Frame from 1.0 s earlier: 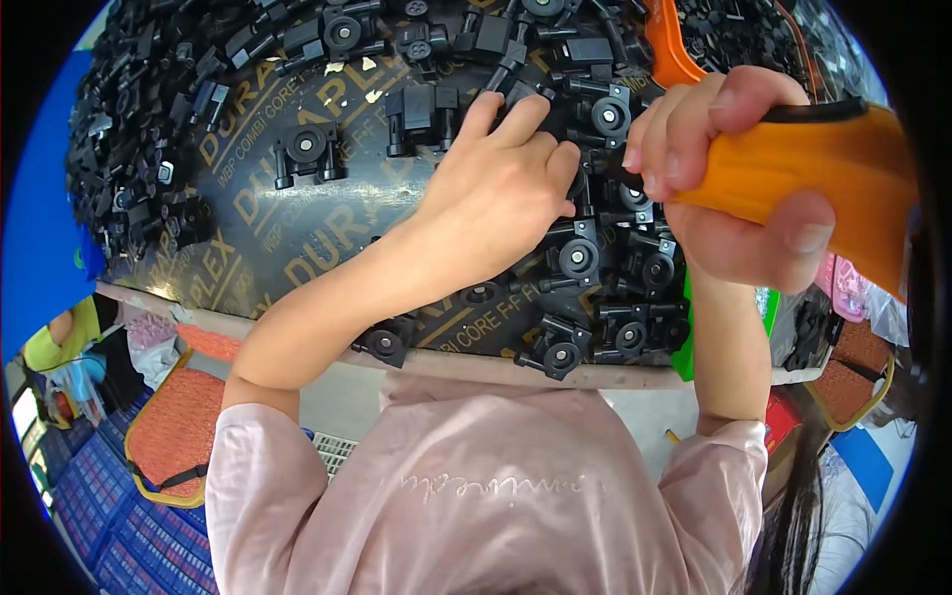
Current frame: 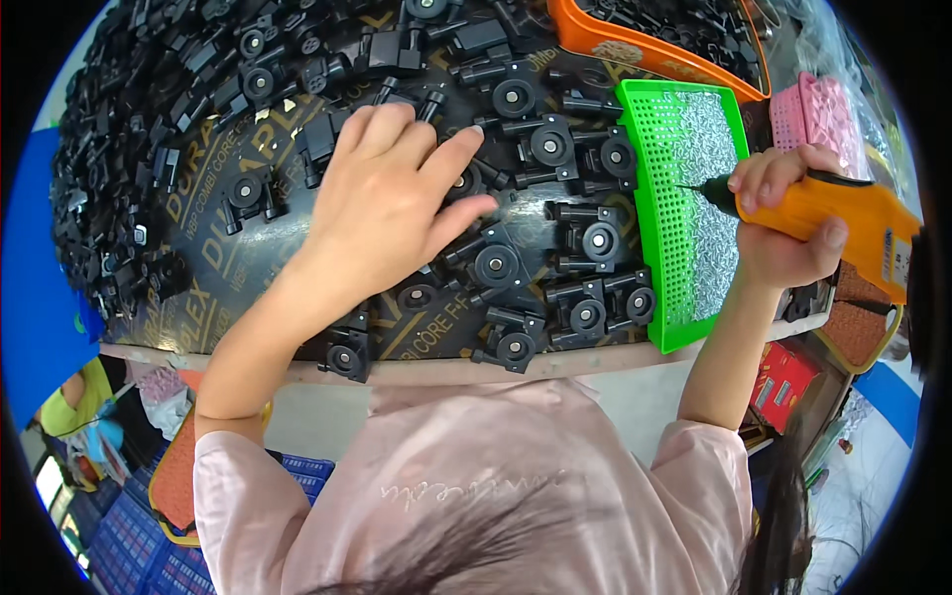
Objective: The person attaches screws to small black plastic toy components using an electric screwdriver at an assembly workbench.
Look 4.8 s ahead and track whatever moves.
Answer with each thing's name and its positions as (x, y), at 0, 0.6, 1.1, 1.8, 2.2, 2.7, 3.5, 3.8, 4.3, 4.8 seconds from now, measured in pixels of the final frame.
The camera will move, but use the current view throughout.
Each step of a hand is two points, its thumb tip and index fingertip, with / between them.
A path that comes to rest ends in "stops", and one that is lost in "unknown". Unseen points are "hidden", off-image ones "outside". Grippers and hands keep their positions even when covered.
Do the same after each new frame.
orange electric screwdriver: (815, 213) (806, 222) (808, 223) (705, 210) (672, 195) (662, 192) (834, 223) (821, 210) (808, 204) (808, 315)
black plastic toy component: (464, 181) (451, 183) (460, 185) (500, 181) hidden hidden (472, 192) (472, 192) (489, 196) (493, 196)
black plastic toy component: hidden hidden hidden hidden hidden hidden (371, 217) (378, 212) (407, 212) (396, 208)
black plastic toy component: (418, 295) (418, 295) (418, 295) (418, 295) (418, 295) (418, 295) (418, 295) (418, 295) (447, 285) (444, 288)
black plastic toy component: (495, 263) (495, 263) (495, 263) (495, 263) (495, 263) (495, 263) (495, 263) (495, 263) (523, 274) (522, 272)
left hand: (475, 204)/(474, 138) (434, 210)/(474, 159) (450, 224)/(465, 150) (493, 221)/(476, 181) (499, 222)/(482, 186) (500, 217)/(480, 182) (426, 301)/(374, 211) (442, 324)/(396, 240) (460, 315)/(438, 241) (466, 315)/(439, 242)
right hand: (845, 242)/(800, 139) (839, 264)/(800, 166) (845, 262)/(803, 165) (759, 350)/(580, 89) (693, 323)/(560, 120) (604, 281)/(524, 123) (865, 272)/(828, 151) (841, 239)/(803, 137) (830, 228)/(793, 138) (854, 454)/(864, 273)

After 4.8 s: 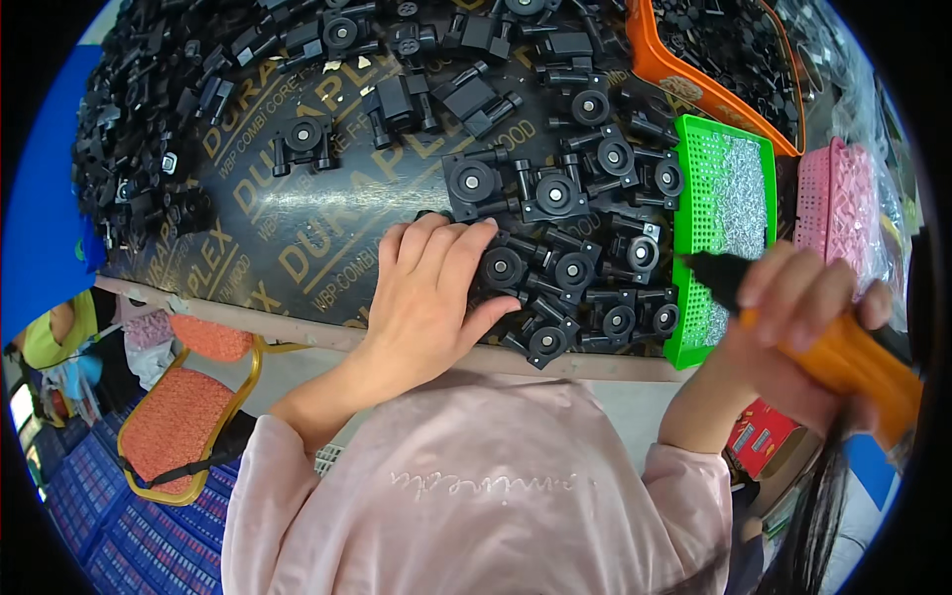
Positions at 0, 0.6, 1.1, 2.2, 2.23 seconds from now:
orange electric screwdriver: (826, 339) (696, 301) (685, 283) (831, 299) (838, 300)
black plastic toy component: hidden (457, 256) (467, 247) (490, 262) (495, 262)
left hand: (504, 302)/(498, 225) (502, 299)/(516, 256) (513, 289)/(524, 254) (507, 302)/(513, 265) (513, 304)/(510, 258)
right hand: (851, 464)/(873, 306) (693, 452)/(603, 188) (607, 450)/(547, 230) (864, 439)/(864, 246) (872, 414)/(863, 229)

